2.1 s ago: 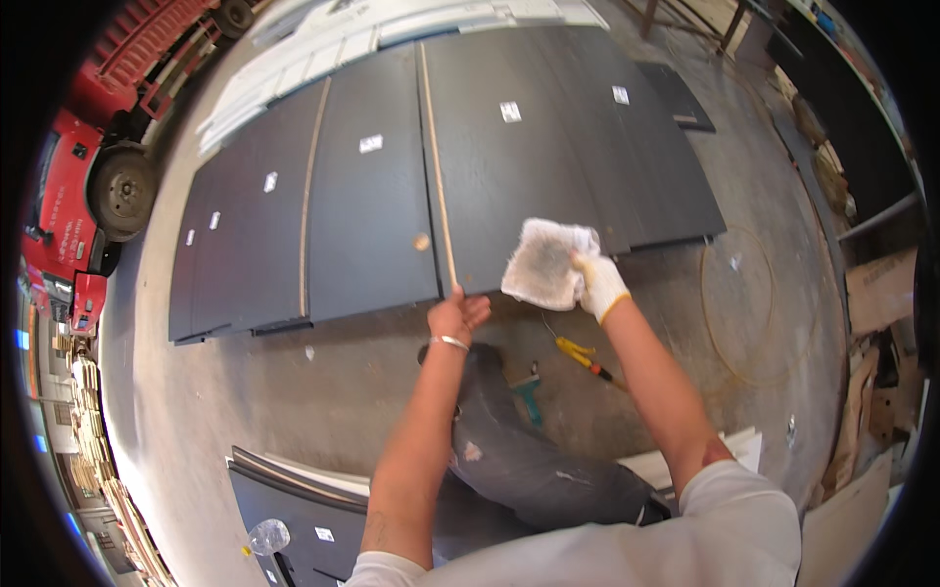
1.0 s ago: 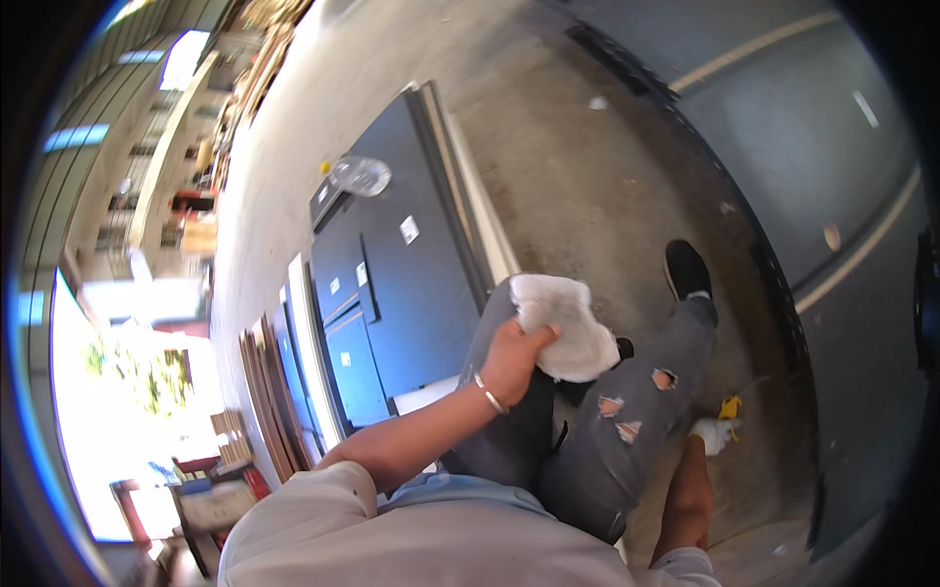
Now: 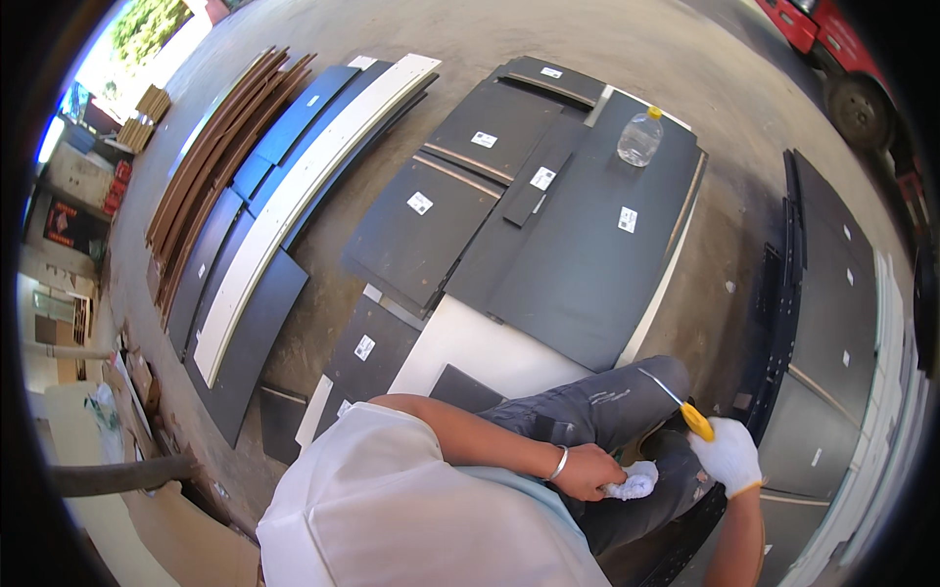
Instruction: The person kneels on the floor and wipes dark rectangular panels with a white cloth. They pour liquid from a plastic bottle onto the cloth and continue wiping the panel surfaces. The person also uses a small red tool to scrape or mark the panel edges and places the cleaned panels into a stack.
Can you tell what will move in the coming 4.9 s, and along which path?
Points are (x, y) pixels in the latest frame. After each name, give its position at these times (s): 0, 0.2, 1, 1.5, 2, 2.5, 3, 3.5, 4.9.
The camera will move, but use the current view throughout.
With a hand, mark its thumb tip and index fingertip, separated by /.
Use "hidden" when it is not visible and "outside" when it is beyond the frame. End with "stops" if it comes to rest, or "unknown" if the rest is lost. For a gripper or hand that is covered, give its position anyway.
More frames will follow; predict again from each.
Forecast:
white folded cloth: (633, 480) (635, 467) (645, 464) (643, 458) (637, 436) (623, 413) (615, 407) (638, 420) (660, 414)
yellow air blow gun: (696, 421) (619, 379) (558, 396) (609, 369) (698, 340) (691, 347) (737, 428) (746, 463) hidden
left hand: (597, 496)/(607, 486) (601, 488)/(607, 476) (611, 485)/(621, 476) (611, 480)/(620, 473) (614, 463)/(622, 450) (609, 428)/(622, 415) (600, 418)/(616, 402) (620, 433)/(641, 419) (657, 421)/(661, 404)
right hand: (691, 436)/(703, 438) (616, 395)/(631, 395) (582, 411)/(597, 411) (630, 392)/(648, 389) (698, 360)/(710, 361) (682, 366)/(692, 362) (726, 444)/(731, 444) (732, 469)/(738, 475) (579, 509)/(587, 513)

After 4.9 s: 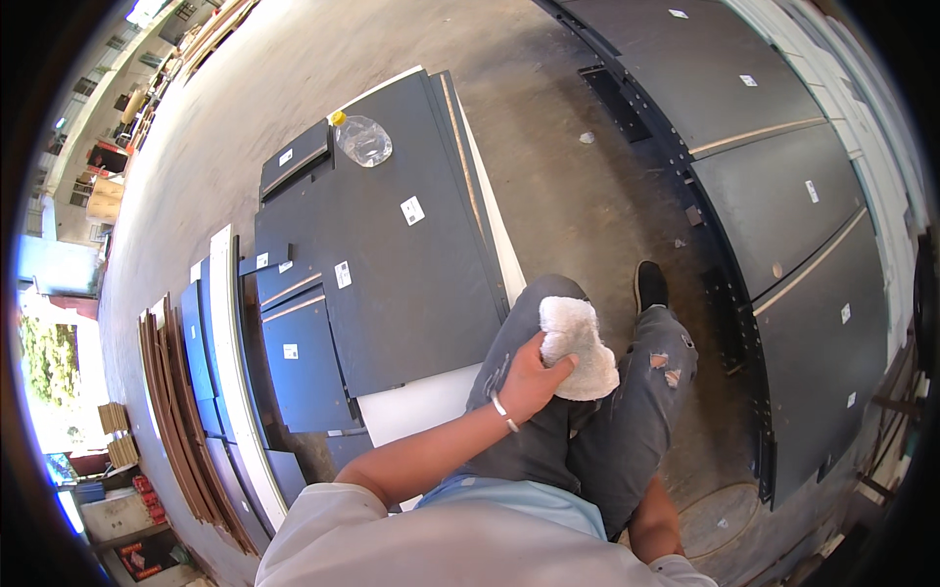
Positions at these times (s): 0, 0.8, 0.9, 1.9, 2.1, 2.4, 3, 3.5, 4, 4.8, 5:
white folded cloth: (577, 346) (555, 265) (546, 263) (511, 200) (512, 195) (509, 193) (491, 212) (500, 189) (452, 208) (503, 205) (505, 202)
left hand: (576, 357)/(573, 334) (533, 278)/(545, 238) (521, 274)/(535, 238) (507, 224)/(501, 205) (531, 207)/(521, 188) (504, 237)/(490, 188) (440, 190)/(448, 201) (491, 240)/(469, 213) (449, 223)/(449, 216) (497, 234)/(487, 199) (506, 236)/(500, 196)
right hand: (645, 432)/(658, 426) (645, 239)/(575, 235) (627, 238)/(565, 234) (498, 263)/(508, 209) (540, 207)/(522, 192) (528, 207)/(517, 197) (587, 179)/(492, 189) (498, 209)/(489, 200) (506, 199)/(486, 204) (513, 212)/(500, 225) (511, 209)/(496, 224)

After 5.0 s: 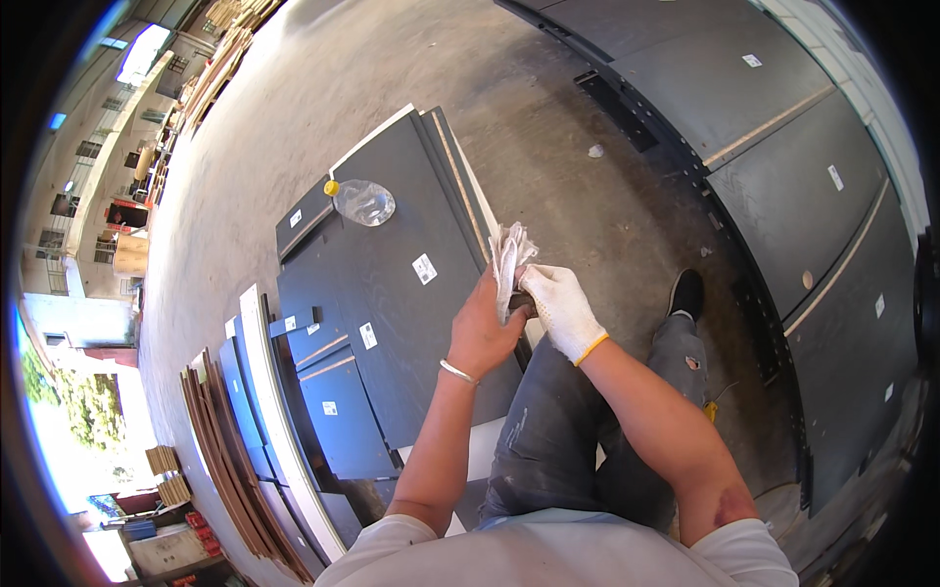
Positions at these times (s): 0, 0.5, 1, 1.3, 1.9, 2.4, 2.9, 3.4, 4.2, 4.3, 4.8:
white folded cloth: (511, 261) (505, 270) (532, 255) (548, 247) (554, 256) (696, 232) (683, 223) (658, 220) (634, 222) (633, 220) (651, 222)
clear plastic bottle with yellow cap: (363, 203) (363, 203) (363, 203) (363, 203) (456, 225) (599, 226) (632, 280) stops
large dark rectangular panel: (417, 289) (417, 289) (417, 289) (417, 289) (417, 289) (417, 289) (417, 289) (414, 300) (416, 336) stops
left hand: (515, 299)/(504, 257) (523, 294)/(506, 256) (505, 288)/(505, 256) (358, 206)/(327, 188) (467, 228)/(446, 225) (597, 238)/(585, 219) (614, 294)/(614, 275) (511, 328)/(473, 301) (465, 446)/(460, 412) (449, 451)/(449, 419) (398, 361)/(383, 340)
right hand: (518, 268)/(505, 283) (517, 271)/(497, 267) (542, 258)/(530, 244) (559, 261)/(541, 229) (556, 252)/(549, 241) (690, 233)/(689, 246) (685, 230)/(684, 222) (664, 223)/(664, 198) (640, 225)/(642, 192) (638, 225)/(640, 193) (658, 225)/(662, 198)

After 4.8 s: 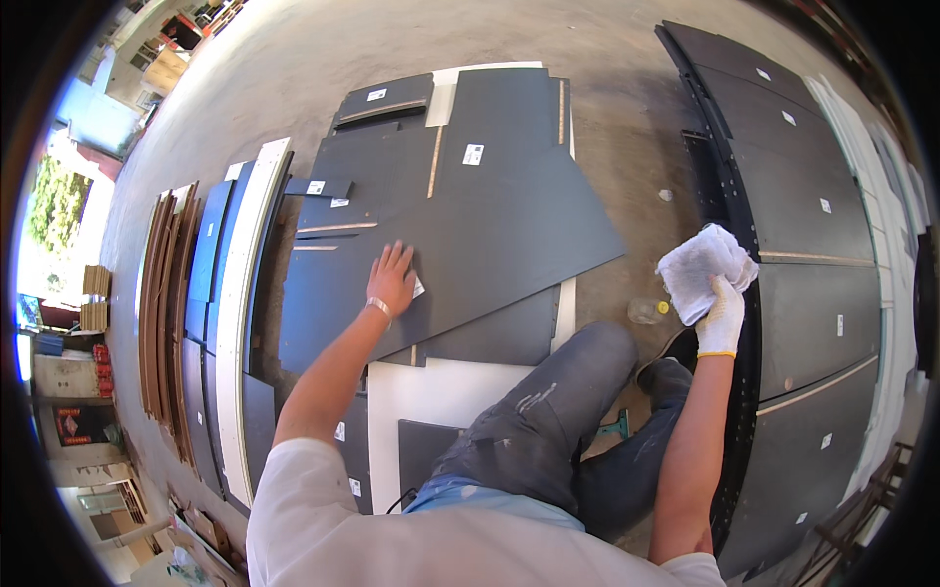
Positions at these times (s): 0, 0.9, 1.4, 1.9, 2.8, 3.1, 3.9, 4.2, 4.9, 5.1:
white folded cloth: (705, 270) (714, 271) (719, 275) (725, 294) (689, 266) (679, 264) (560, 266) stops
large dark rectangular panel: (448, 264) (495, 268) (510, 262) (546, 246) (552, 195) (558, 180) (449, 238) (539, 241) (504, 255) (488, 255)
left hand: (408, 275)/(404, 248) (517, 222)/(496, 196) (580, 196)/(573, 170) (592, 182)/(593, 160) (588, 192)/(602, 175) (588, 189)/(597, 169) (597, 191)/(610, 177) (591, 185)/(601, 173) (559, 158)/(555, 151) (548, 153)/(539, 150)
right hand: (712, 275)/(720, 258) (728, 270)/(730, 255) (735, 274)/(735, 261) (745, 292)/(746, 289) (702, 265)/(713, 263) (688, 263)/(701, 261) (567, 311)/(558, 263) (743, 303)/(747, 285) (628, 456)/(630, 463) (628, 445)/(629, 452)

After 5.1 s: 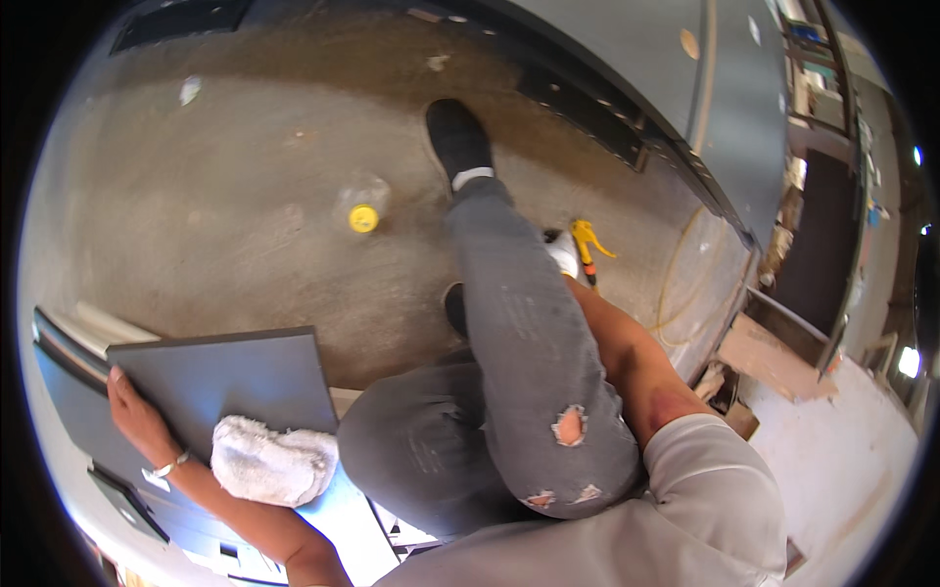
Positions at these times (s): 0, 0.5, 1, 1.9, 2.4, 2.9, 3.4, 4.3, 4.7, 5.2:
large dark rectangular panel: (257, 433) (249, 438) (236, 472) (240, 485) (242, 485) (239, 481) (243, 481) (248, 479) (242, 462) (271, 429)
small dark scraper blade: hidden (568, 150) (112, 303) (110, 309) (100, 272) (126, 293) (118, 307) (119, 310) (219, 169) hidden
left hand: (116, 371)/(116, 362) (129, 341)/(124, 317) (114, 330)/(150, 339) (128, 343)/(156, 348) (129, 344)/(154, 345) (128, 344)/(154, 348) (132, 341)/(157, 348) (134, 334)/(153, 338) (131, 338)/(142, 328) (130, 347)/(131, 342)
right hand: (543, 237)/(552, 235) (563, 137)/(562, 116) (108, 311)/(101, 286) (115, 306)/(104, 313) (100, 276)/(97, 273) (120, 293)/(129, 292) (111, 315)/(123, 297) (112, 320)/(124, 298) (202, 172)/(237, 169) (577, 246)/(571, 254)

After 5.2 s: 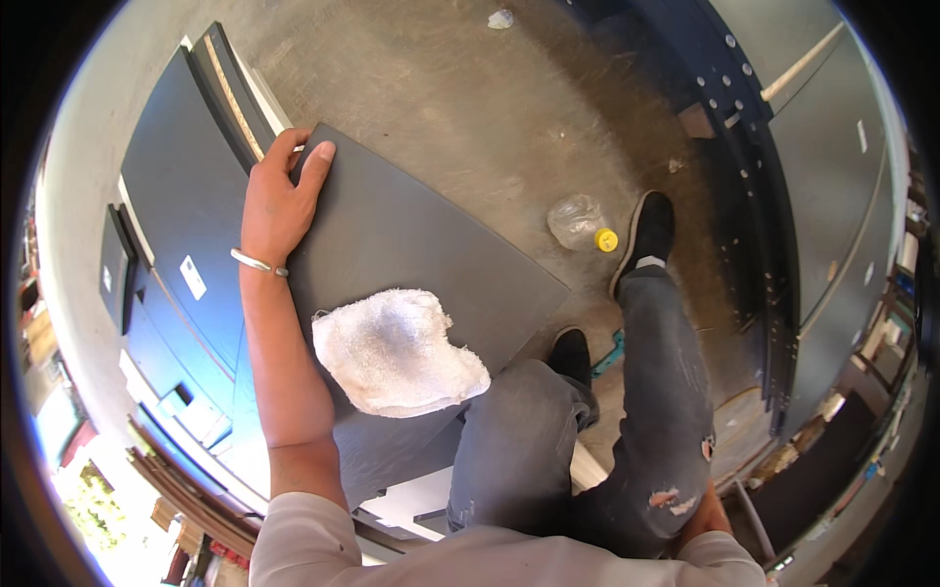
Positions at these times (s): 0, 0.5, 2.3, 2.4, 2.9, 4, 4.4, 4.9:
white folded cloth: (397, 354) (397, 354) (744, 285) (754, 272) (775, 150) (715, 175) (630, 151) (584, 173)
clear plastic bottle with yellow cap: (580, 225) (580, 225) (580, 225) (580, 225) (580, 225) (663, 108) (625, 213) (380, 226)
large dark rectangular panel: (382, 330) (348, 360) (334, 415) stops
left hand: (328, 146)/(317, 145) (336, 151)/(317, 160) (756, 521)/(812, 452) (754, 503)/(811, 446) (592, 242)/(589, 221) (602, 117)/(638, 70) (517, 156)/(614, 122) (338, 219)/(342, 160)
right hand: (669, 360)/(661, 362) (670, 388)/(667, 388) (813, 510)/(841, 388) (813, 499)/(835, 379) (840, 240)/(839, 191) (806, 223)/(789, 181) (768, 183)/(704, 128) (817, 299)/(653, 124)

